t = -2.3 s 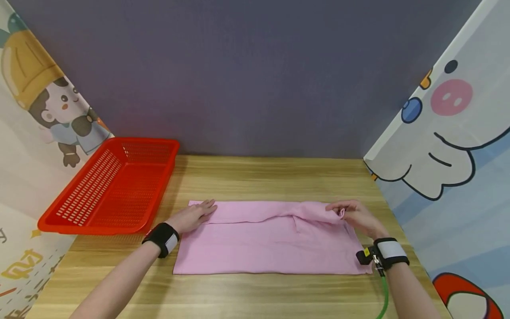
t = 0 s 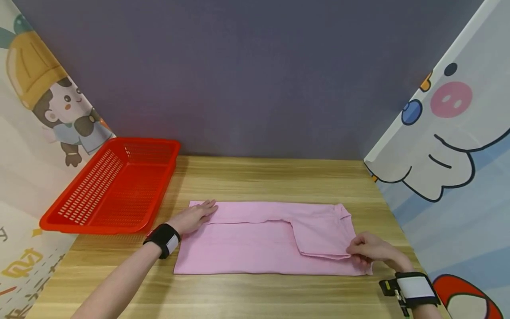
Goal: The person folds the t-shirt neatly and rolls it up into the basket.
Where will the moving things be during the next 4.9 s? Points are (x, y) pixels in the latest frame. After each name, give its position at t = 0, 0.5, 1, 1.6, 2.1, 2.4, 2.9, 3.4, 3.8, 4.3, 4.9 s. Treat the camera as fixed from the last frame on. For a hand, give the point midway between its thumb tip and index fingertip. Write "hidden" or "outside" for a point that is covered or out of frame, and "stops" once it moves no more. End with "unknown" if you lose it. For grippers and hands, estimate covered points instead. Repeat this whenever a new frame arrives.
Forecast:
pink t-shirt: (269, 238) (269, 238) (269, 238) (268, 238) (268, 239) (268, 239) (269, 228) (268, 221) (267, 220) (265, 219) (261, 219)
right hand: (355, 259) (341, 242) (328, 211) (326, 221) (313, 224) (309, 225) (306, 220) (303, 216) (303, 214) (299, 212) (296, 204)

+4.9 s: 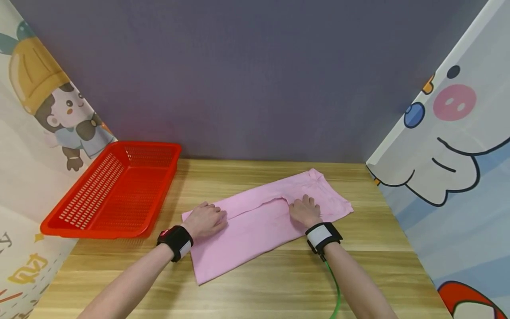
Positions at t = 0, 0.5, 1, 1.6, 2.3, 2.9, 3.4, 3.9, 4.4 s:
pink t-shirt: (262, 222) (260, 224) (257, 227) (256, 231) (258, 233) (260, 233) (262, 234) (266, 235) (266, 236)
left hand: (225, 224) (225, 220) (229, 224) (232, 229) (238, 235) (242, 236) (246, 239) (253, 242) (254, 242)
right hand: (297, 208) (293, 203) (290, 199) (286, 195) (276, 194) (273, 191) stops

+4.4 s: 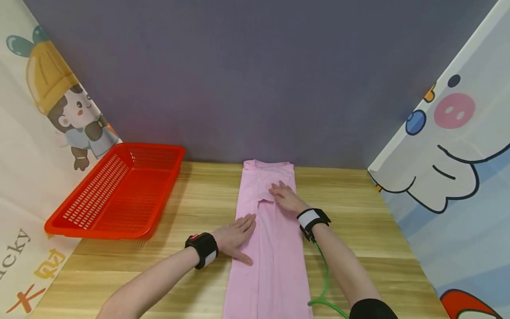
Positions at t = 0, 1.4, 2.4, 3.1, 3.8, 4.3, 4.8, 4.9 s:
left hand: (255, 245) (254, 266) (244, 317) (245, 314) (254, 306) (260, 304) (252, 296) (250, 295)
right hand: (273, 194) (288, 255) (291, 314) outside (292, 316) (296, 312) (295, 305) (294, 304)

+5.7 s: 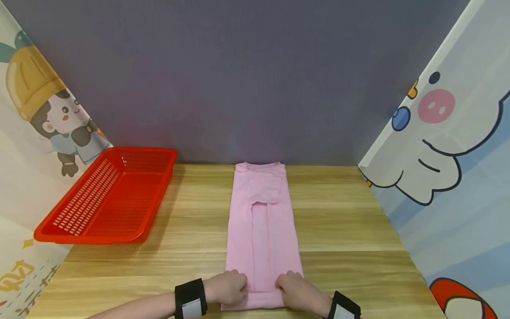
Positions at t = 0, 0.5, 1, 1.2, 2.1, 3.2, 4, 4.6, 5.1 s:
left hand: (243, 298) (247, 295) (256, 307) (255, 309) (252, 298) (255, 292) (257, 306) (256, 294) (256, 293)
right hand: (286, 299) (279, 291) (280, 294) (280, 296) (277, 298) (275, 292) (277, 292) (271, 294) (272, 298)

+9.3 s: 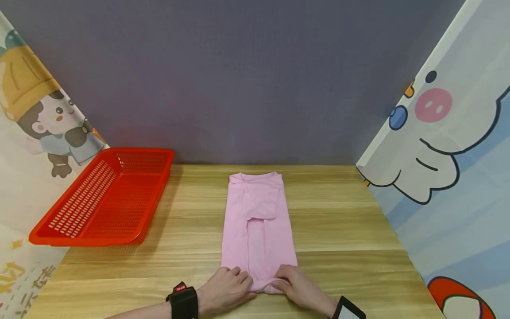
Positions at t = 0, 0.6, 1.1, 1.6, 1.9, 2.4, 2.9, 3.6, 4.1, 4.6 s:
left hand: (252, 294) (252, 286) (250, 288) (248, 283) (248, 280) (248, 279) (250, 284) stops
right hand: (274, 290) (272, 289) (272, 286) (272, 278) stops

